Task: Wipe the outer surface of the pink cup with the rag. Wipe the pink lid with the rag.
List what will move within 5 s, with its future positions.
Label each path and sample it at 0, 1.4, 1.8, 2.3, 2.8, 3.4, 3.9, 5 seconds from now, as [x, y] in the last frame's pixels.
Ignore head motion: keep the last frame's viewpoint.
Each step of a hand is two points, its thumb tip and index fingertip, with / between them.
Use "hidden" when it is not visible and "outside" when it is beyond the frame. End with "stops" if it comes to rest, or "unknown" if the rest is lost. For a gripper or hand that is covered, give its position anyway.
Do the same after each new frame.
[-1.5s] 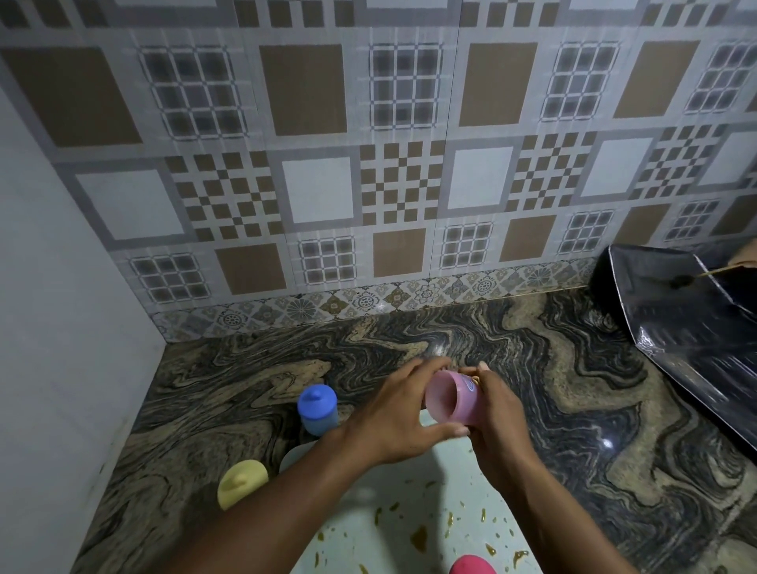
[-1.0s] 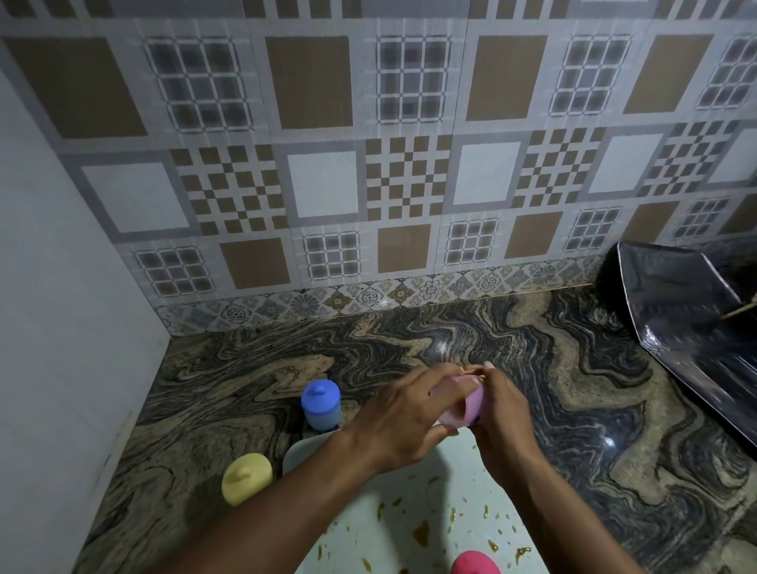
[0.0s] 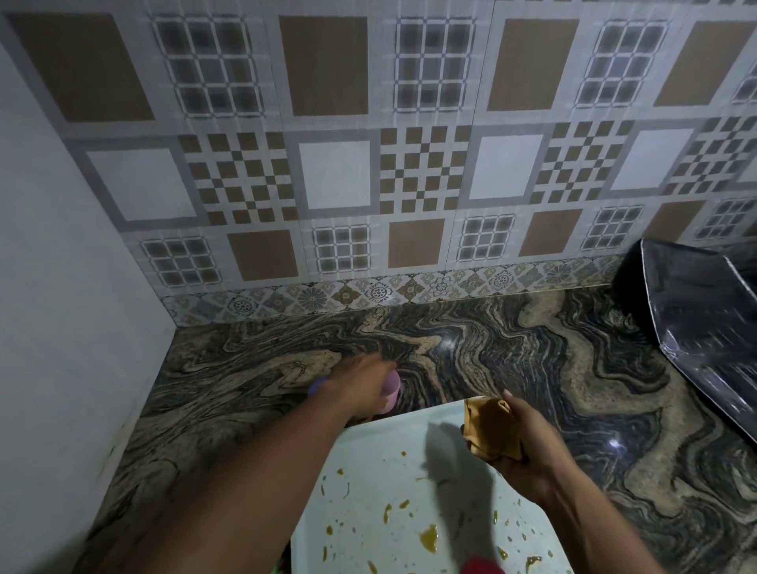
pink plastic cup: [389, 391] [376, 381] stops
pink lid with knob: [480, 568] outside outside [508, 541] [517, 534] [479, 489] [459, 422] [442, 423]
yellow-orange rag: [492, 427] [574, 566] [544, 573] [586, 540] [512, 503] [490, 469] [478, 437] [464, 432]
left hand: [388, 396]/[393, 359] outside/[489, 566] [523, 551]/[512, 540] [503, 531]/[488, 524] [501, 506]/[498, 498] [470, 449]/[456, 458] [454, 391]/[453, 406] [437, 353]/[431, 396]
right hand: [500, 394]/[480, 407] [581, 570]/[560, 556] outside/[520, 538] [576, 534]/[552, 518] [513, 483]/[494, 490] [484, 447]/[473, 443] [474, 412]/[471, 412] [452, 399]/[449, 404]

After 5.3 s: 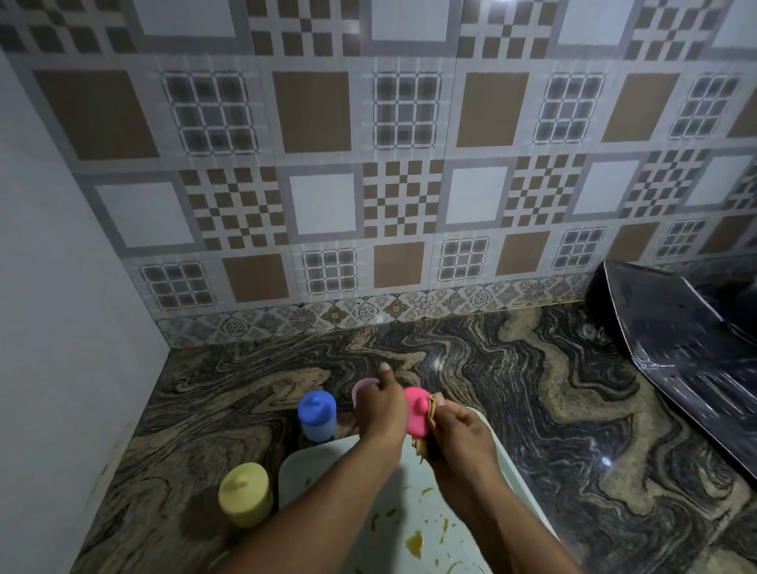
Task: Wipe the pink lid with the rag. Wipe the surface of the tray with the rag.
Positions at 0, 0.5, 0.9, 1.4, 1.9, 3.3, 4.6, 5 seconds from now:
pink lid with knob: [416, 412] [420, 409] [415, 404] [417, 413] [421, 412] [370, 381] [372, 390] [369, 390]
yellow-orange rag: [431, 420] [438, 413] [428, 413] [432, 413] [438, 405] [447, 422] [426, 445] [426, 478]
left hand: [384, 359]/[397, 389] [392, 346]/[414, 387] [385, 354]/[403, 390] [397, 351]/[416, 397] [406, 351]/[423, 393] [363, 375]/[365, 368] [372, 390]/[367, 377] [357, 434]/[351, 429]
right hand: [430, 399]/[418, 413] [431, 390]/[433, 401] [432, 392]/[433, 402] [433, 399]/[434, 407] [435, 389]/[434, 401] [464, 383]/[435, 407] [439, 447]/[426, 438] [435, 482]/[422, 472]

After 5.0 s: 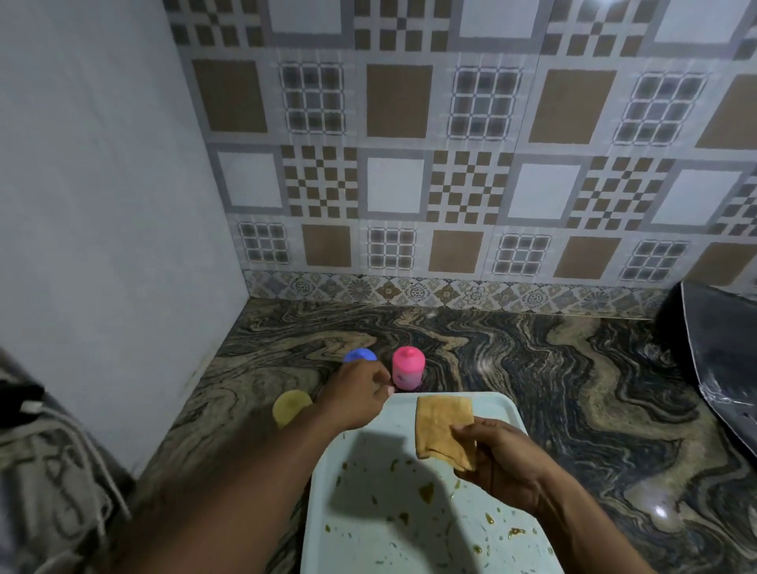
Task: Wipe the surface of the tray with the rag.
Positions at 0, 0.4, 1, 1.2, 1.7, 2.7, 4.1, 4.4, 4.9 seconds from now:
yellow-orange rag: [445, 431] [465, 488] [388, 434] [341, 405] [334, 541] [394, 572] [455, 419] [469, 544] outside
left hand: [390, 386]/[386, 383] [385, 449]/[374, 465] [309, 535]/[308, 558] [310, 537]/[311, 547] [313, 535]/[306, 544] [307, 534]/[299, 562] [359, 529]/[358, 490] [357, 531]/[358, 506] [344, 534]/[359, 491]
right hand: [452, 435]/[443, 427] [476, 473]/[462, 478] [378, 423]/[385, 434] [358, 417]/[356, 408] [363, 569]/[353, 548] outside [474, 428]/[457, 418] outside/[466, 565] outside

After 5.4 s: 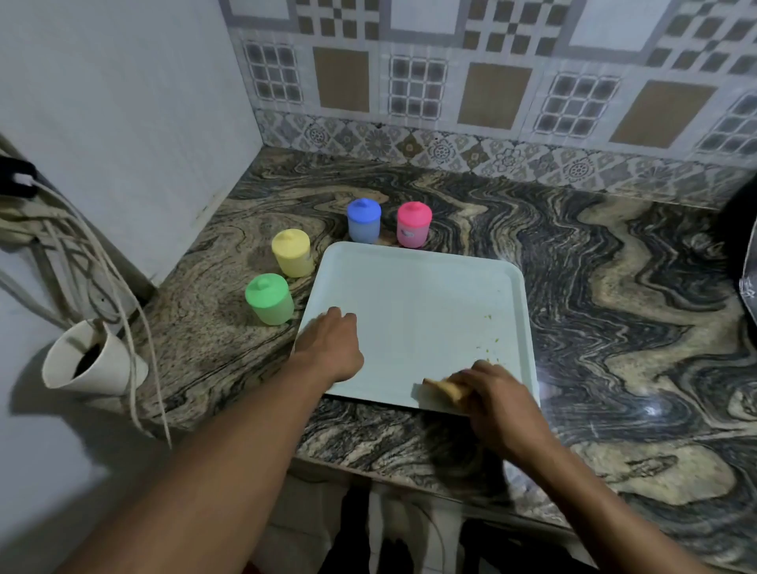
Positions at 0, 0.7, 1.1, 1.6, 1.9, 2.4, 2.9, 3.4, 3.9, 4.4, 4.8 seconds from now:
yellow-orange rag: [448, 389] [483, 344] [491, 383] [497, 300] [496, 394] [484, 394] [442, 412] [353, 369] [366, 278] [341, 389] [443, 287]
left hand: [347, 345]/[349, 323] [419, 350]/[414, 310] [418, 350]/[415, 311] [418, 350]/[414, 312] [419, 350]/[415, 312] [353, 325]/[321, 306] [300, 347]/[290, 343] [298, 347]/[292, 355] [319, 350]/[305, 358] [317, 354]/[303, 359] [356, 319]/[334, 321]
right hand: [473, 403]/[447, 384] [490, 370]/[475, 348] [511, 397]/[487, 384] [501, 313]/[489, 308] [519, 433]/[500, 417] [515, 412]/[492, 393] [439, 464]/[435, 441] [366, 393]/[355, 369] [362, 296]/[351, 286] [358, 402]/[336, 382] [465, 281]/[446, 275]

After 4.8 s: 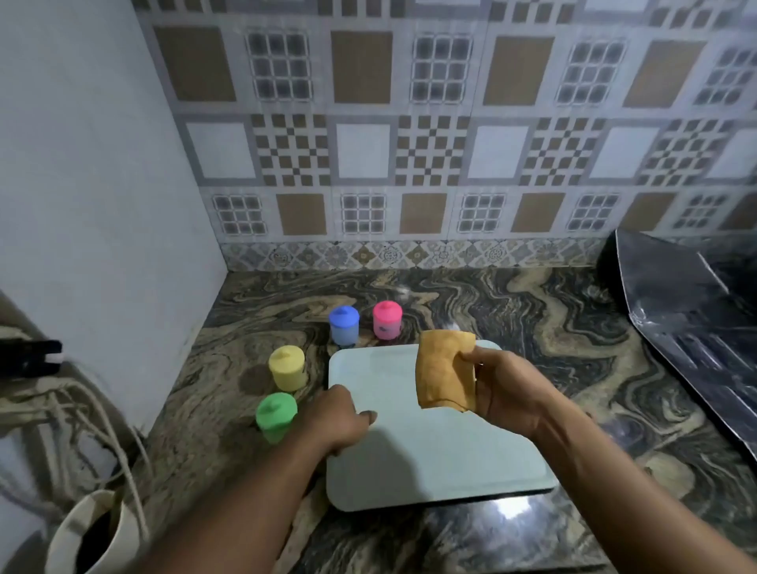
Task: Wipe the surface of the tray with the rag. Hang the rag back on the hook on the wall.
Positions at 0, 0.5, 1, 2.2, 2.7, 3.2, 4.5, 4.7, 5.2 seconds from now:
yellow-orange rag: [446, 370] [462, 312] [482, 294] [383, 277] [251, 224] outside outside stops
left hand: [373, 416]/[349, 424] [469, 263]/[464, 269] [507, 244]/[509, 266] [338, 236]/[355, 227] [167, 169]/[191, 164] outside outside [44, 177]/[1, 151] [266, 329]/[247, 292]
right hand: [462, 362]/[445, 360] [477, 275]/[462, 277] [502, 264]/[490, 275] [422, 245]/[424, 243] [278, 174]/[263, 169] outside [87, 138]/[62, 120] [139, 148]/[116, 137] [297, 271]/[286, 273]

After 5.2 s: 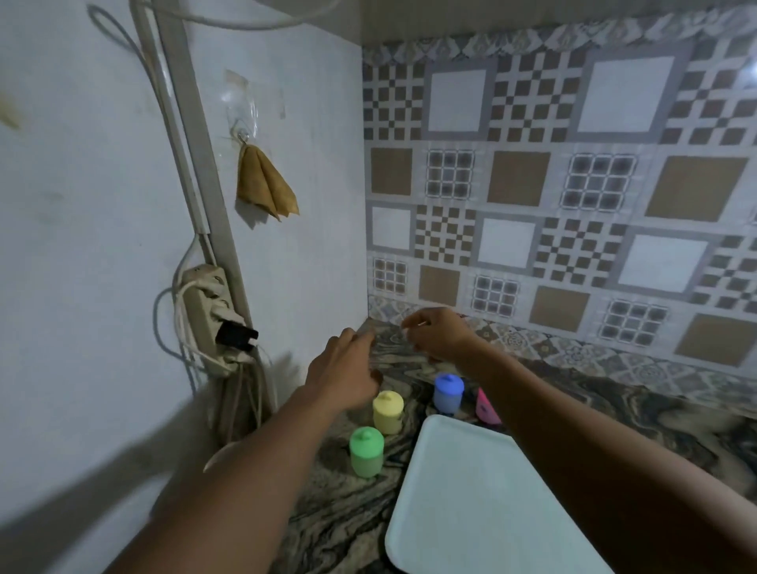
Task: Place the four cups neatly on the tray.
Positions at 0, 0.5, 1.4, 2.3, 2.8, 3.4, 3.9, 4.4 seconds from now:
pink plastic cup: [487, 411] [487, 411] [487, 411] [487, 411] [488, 406] [565, 424] [594, 476] [591, 477]
pink lid with knob: [484, 396] [484, 396] [484, 396] [484, 396] [490, 391] [569, 403] [596, 461] [596, 463]
blue lidded cup: [448, 393] [448, 393] [448, 393] [450, 387] [456, 393] [515, 392] [553, 459] [554, 459]
yellow lidded cup: [388, 412] [388, 412] [469, 426] [491, 435] stops
green lidded cup: [367, 451] [367, 451] [437, 411] [447, 429] stops
left hand: [378, 370]/[373, 338] [385, 481]/[376, 419] [435, 437]/[439, 401] [460, 389]/[453, 367] [457, 402]/[460, 376] [520, 404]/[518, 376] [554, 472]/[554, 440] [555, 472]/[557, 435]
right hand: [413, 333]/[405, 332] [399, 419]/[404, 389] [459, 432]/[472, 410] [496, 388]/[512, 380] [484, 407]/[489, 386] [551, 414]/[568, 398] [579, 473]/[592, 453] [582, 474]/[603, 444]

